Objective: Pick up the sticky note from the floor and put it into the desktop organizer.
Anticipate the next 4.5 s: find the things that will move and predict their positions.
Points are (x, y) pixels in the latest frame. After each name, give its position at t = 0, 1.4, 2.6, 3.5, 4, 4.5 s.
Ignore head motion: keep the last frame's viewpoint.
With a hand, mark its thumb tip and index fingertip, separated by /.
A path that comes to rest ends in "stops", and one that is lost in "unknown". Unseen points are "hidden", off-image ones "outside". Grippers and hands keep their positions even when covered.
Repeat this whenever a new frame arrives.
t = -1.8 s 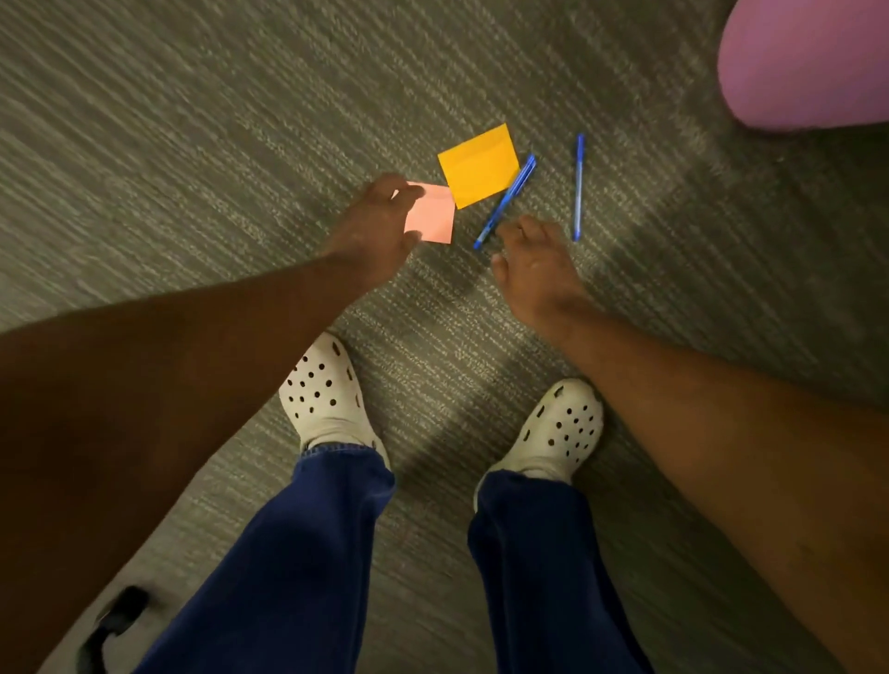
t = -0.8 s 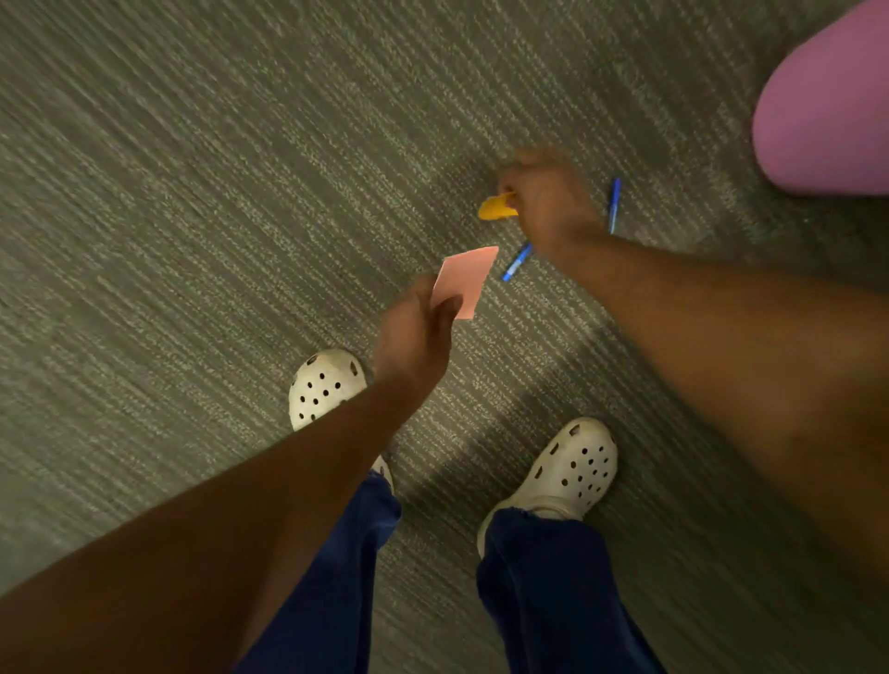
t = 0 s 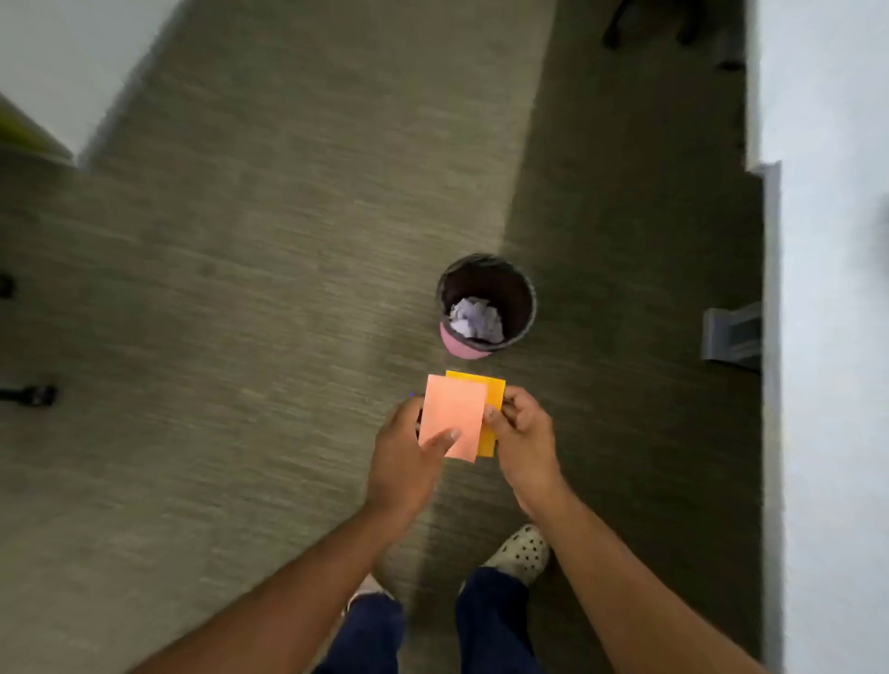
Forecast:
pink sticky note: (453, 416) outside outside outside stops
orange sticky note: (483, 406) outside outside outside outside outside
left hand: (452, 430)/(440, 406) outside outside outside outside outside
right hand: (488, 409)/(483, 398) outside outside outside outside outside

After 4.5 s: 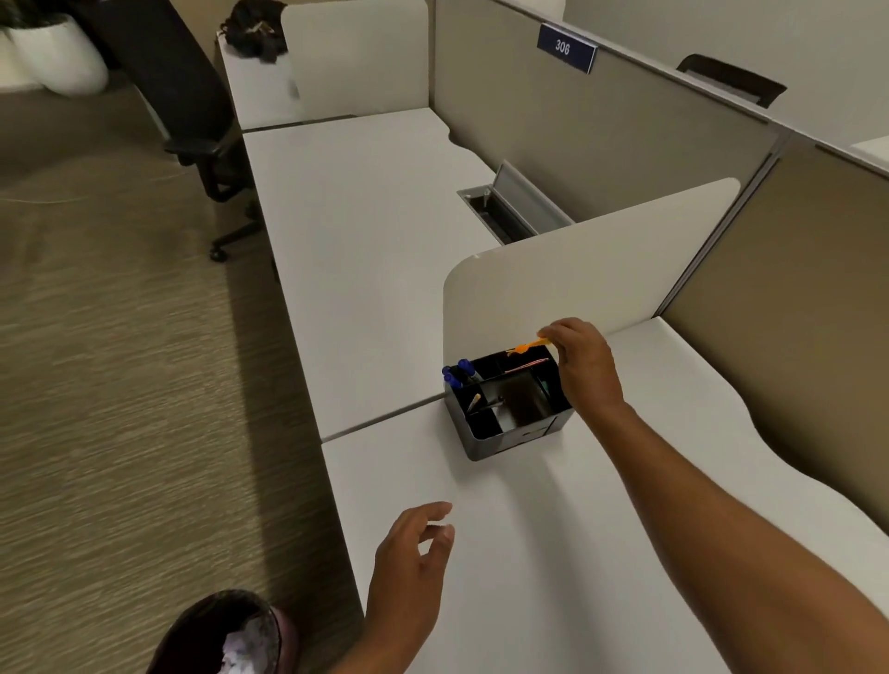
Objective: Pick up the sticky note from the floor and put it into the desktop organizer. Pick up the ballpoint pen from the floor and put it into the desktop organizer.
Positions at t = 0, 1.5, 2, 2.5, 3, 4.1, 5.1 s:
orange sticky note: (528, 346) (522, 366) stops
left hand: (449, 522)/(453, 502) (431, 559)/(434, 526) outside outside outside outside outside
right hand: (567, 351)/(546, 336) (510, 474)/(520, 422) outside/(320, 660) outside outside outside outside

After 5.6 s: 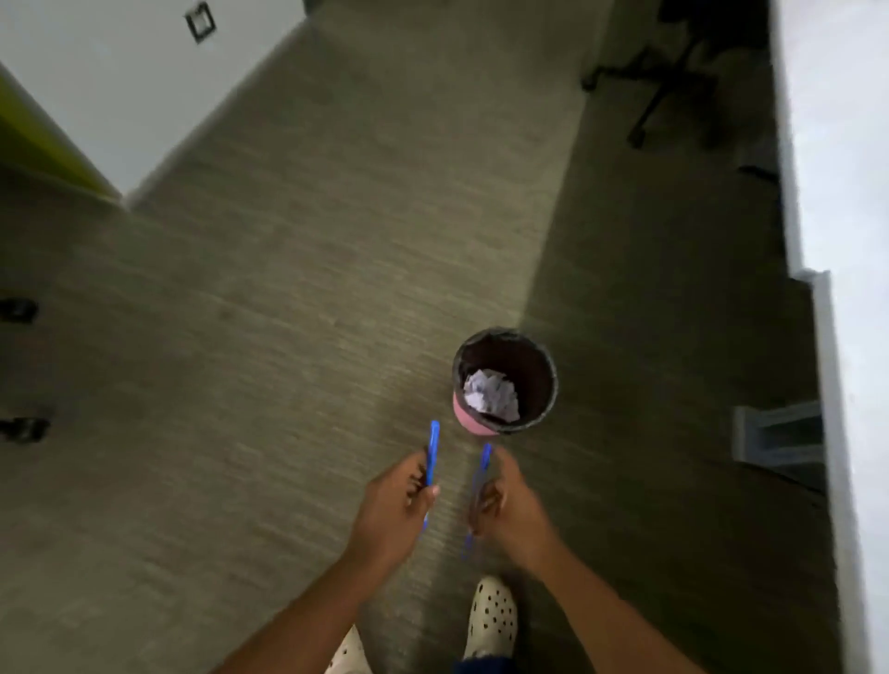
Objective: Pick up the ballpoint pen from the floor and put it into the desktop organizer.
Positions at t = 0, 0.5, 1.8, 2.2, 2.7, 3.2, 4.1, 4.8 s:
blue ballpoint pen: (431, 472) (671, 367) outside outside outside outside outside outside
blue ballpoint pen with clear barrel: (478, 497) (875, 430) outside outside outside outside hidden outside
left hand: (437, 490)/(444, 472) (698, 413)/(738, 269) outside outside outside outside outside outside
right hand: (472, 520)/(483, 449) (804, 467)/outside unknown

